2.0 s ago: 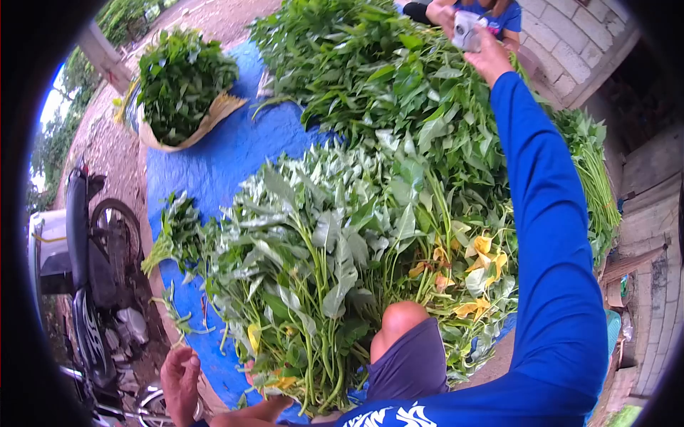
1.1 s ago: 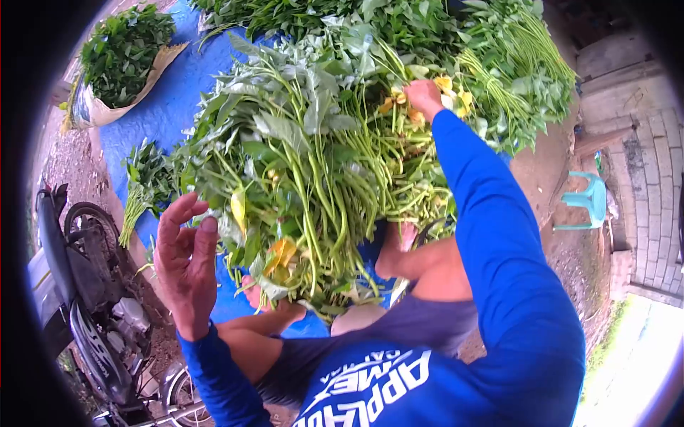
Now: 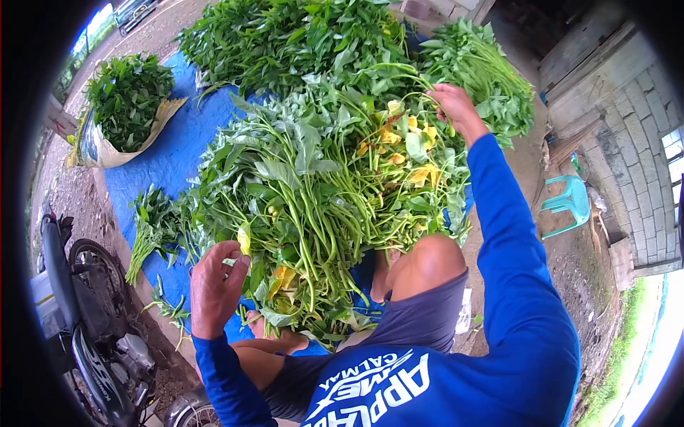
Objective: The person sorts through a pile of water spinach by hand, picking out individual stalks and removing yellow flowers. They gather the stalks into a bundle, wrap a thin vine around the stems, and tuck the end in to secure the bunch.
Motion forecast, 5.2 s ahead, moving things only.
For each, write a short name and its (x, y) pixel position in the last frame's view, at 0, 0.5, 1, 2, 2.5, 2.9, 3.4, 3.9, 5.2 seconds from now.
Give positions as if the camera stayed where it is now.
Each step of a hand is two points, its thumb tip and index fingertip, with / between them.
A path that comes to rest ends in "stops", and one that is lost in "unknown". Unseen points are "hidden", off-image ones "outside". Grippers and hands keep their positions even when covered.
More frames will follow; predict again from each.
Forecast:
bunch of water spinach stalks: (401, 73) (324, 154) (274, 258) (221, 268) (206, 263) (199, 257) (209, 253) (253, 246) (219, 260)
left hand: (245, 264)/(237, 248) (323, 198)/(310, 191) (230, 241)/(241, 241) (242, 287)/(224, 264) (224, 279)/(231, 277) (225, 281)/(236, 275) (235, 273)/(244, 271) (275, 263)/(281, 265) (233, 264)/(239, 271)
right hand: (426, 94)/(426, 87) (365, 249)/(358, 199) (348, 265)/(363, 235) (309, 220)/(311, 211) (299, 203)/(306, 204) (314, 239)/(317, 222) (314, 255)/(318, 235) (303, 308)/(297, 291) (313, 205)/(309, 188)

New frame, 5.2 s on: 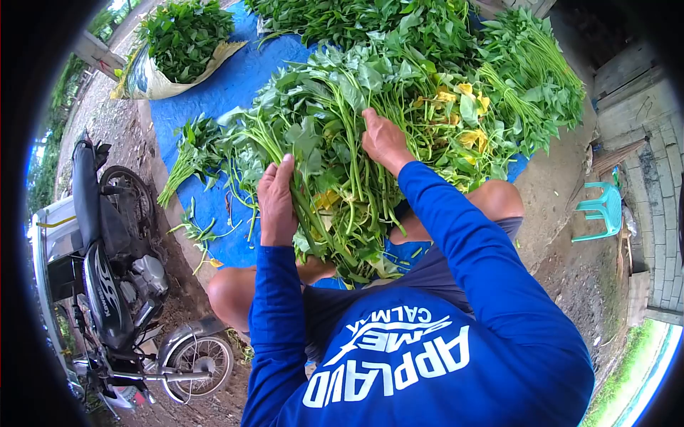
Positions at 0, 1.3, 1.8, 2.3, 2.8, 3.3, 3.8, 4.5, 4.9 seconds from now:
bunch of water spinach stalks: (276, 152) (301, 142) (286, 157) (285, 157) (320, 153) (311, 153) (292, 149) (301, 148) (298, 155)
left hand: (288, 157)/(292, 166) (319, 161)/(325, 158) (310, 158)/(318, 168) (306, 158)/(312, 167) (346, 178)/(341, 183) (322, 168)/(330, 190) (320, 168)/(311, 181) (322, 165)/(319, 170) (315, 162)/(321, 175)
right hand: (371, 131)/(368, 117) (336, 199)/(333, 182) (326, 200)/(326, 187) (382, 159)/(382, 145) (328, 159)/(328, 154) (346, 151)/(347, 144) (354, 144)/(359, 128) (331, 143)/(330, 131) (327, 146)/(325, 139)

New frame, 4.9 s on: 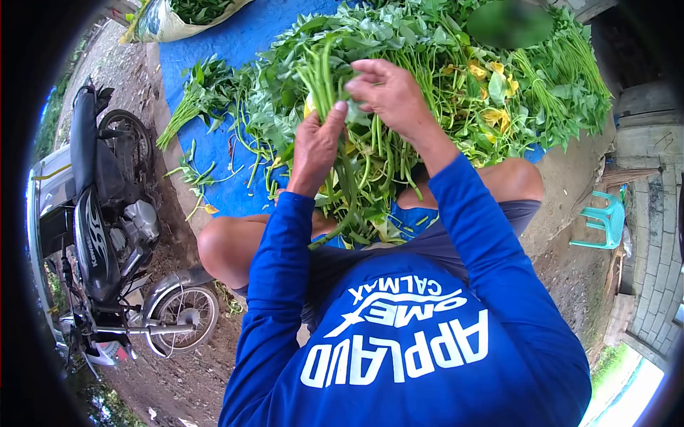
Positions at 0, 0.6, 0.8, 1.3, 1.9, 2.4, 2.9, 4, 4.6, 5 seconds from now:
bunch of water spinach stalks: (324, 94) (267, 97) (260, 95) (265, 93) (307, 91) (261, 102) (266, 102) (274, 106) (310, 115) (230, 115)
left hand: (341, 104)/(345, 119) (281, 97)/(290, 108) (278, 93)/(286, 106) (283, 92)/(293, 106) (337, 102)/(339, 102) (276, 99)/(280, 107) (287, 103)/(291, 113) (304, 117)/(305, 122) (339, 127)/(338, 130) (249, 120)/(254, 122)
right hand: (358, 89)/(355, 82) (385, 100)/(384, 102) (414, 77)/(412, 70) (453, 90)/(446, 82) (369, 159)/(365, 144) (377, 193)/(370, 168) (395, 92)/(393, 88) (402, 154)/(399, 128) (402, 118)/(401, 118) (409, 88)/(418, 86)

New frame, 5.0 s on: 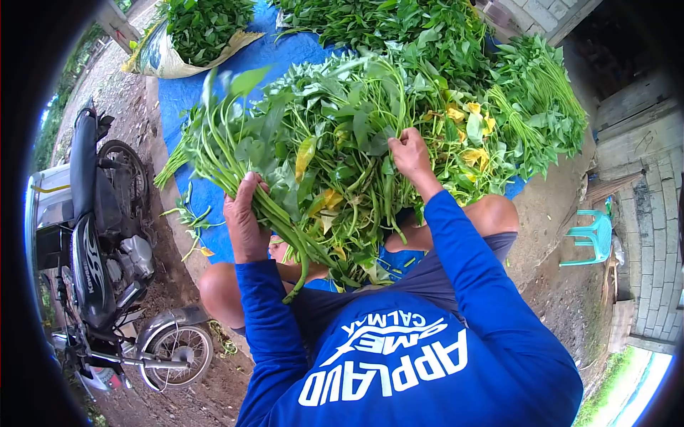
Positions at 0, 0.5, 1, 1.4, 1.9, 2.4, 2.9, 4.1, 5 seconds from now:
bunch of water spinach stalks: (233, 169) (271, 164) (299, 159) (313, 159) (380, 166) (317, 141) (298, 147) (292, 159) (309, 174)
left hand: (250, 174)/(254, 176) (298, 174)/(298, 171) (327, 180)/(328, 175) (346, 182)/(343, 172) (301, 158)/(293, 137) (334, 157)/(334, 157) (308, 157)/(320, 163) (309, 171)/(314, 173) (336, 185)/(339, 199)
right hand: (391, 139)/(399, 137) (373, 141)/(378, 127) (341, 194)/(335, 177) (361, 184)/(332, 162) (387, 148)/(387, 145) (345, 128)/(345, 119) (363, 181)/(356, 186) (430, 132)/(427, 127) (340, 218)/(338, 220)

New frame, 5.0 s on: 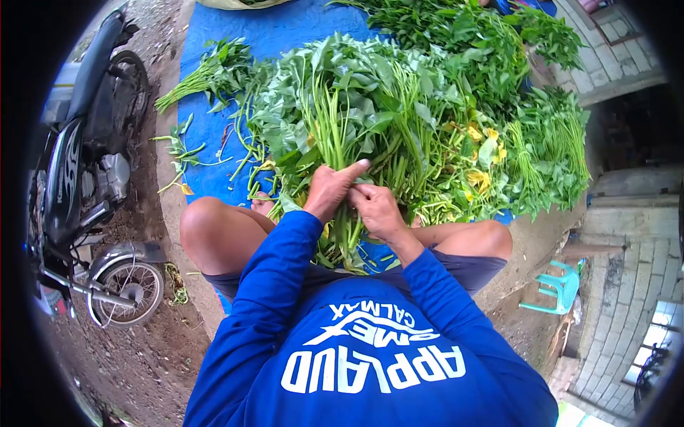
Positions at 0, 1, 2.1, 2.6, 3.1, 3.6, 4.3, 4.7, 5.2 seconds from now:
bunch of water spinach stalks: (331, 139) (313, 123) (332, 123) (289, 113) (289, 110) (304, 120) (336, 121) (333, 141) (306, 122)
left hand: (357, 158)/(353, 173) (338, 153)/(333, 155) (356, 148)/(354, 152) (321, 142)/(324, 149) (326, 141)/(328, 148) (335, 147)/(334, 153) (369, 151)/(364, 159) (352, 163)/(356, 170) (325, 144)/(325, 147)
right hand: (347, 192)/(343, 193) (448, 111)/(439, 112) (347, 137)/(347, 133) (406, 120)/(406, 117) (425, 116)/(426, 99) (411, 147)/(406, 134) (420, 133)/(423, 119) (356, 177)/(356, 172) (404, 129)/(406, 130)

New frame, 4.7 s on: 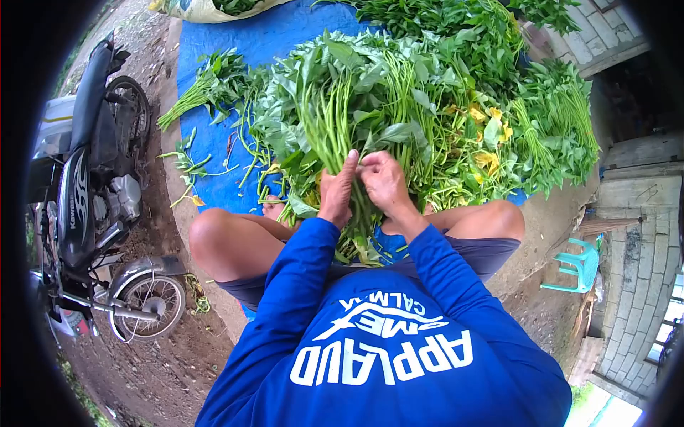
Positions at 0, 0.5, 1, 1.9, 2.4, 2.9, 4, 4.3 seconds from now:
bunch of water spinach stalks: (331, 137) (302, 122) (300, 121) (305, 144) (331, 141) (290, 110) (298, 119) (305, 118)
left hand: (352, 156)/(358, 163) (323, 141)/(324, 144) (324, 147)/(322, 152) (330, 153)/(327, 162) (360, 175)/(358, 186) (321, 128)/(323, 141) (326, 145)/(323, 151) (333, 138)/(331, 146)
right hand: (359, 170)/(358, 165) (403, 117)/(406, 118) (432, 84)/(425, 78) (353, 190)/(349, 184) (346, 64)/(335, 73) (393, 122)/(404, 124) (425, 95)/(424, 93) (430, 85)/(433, 67)

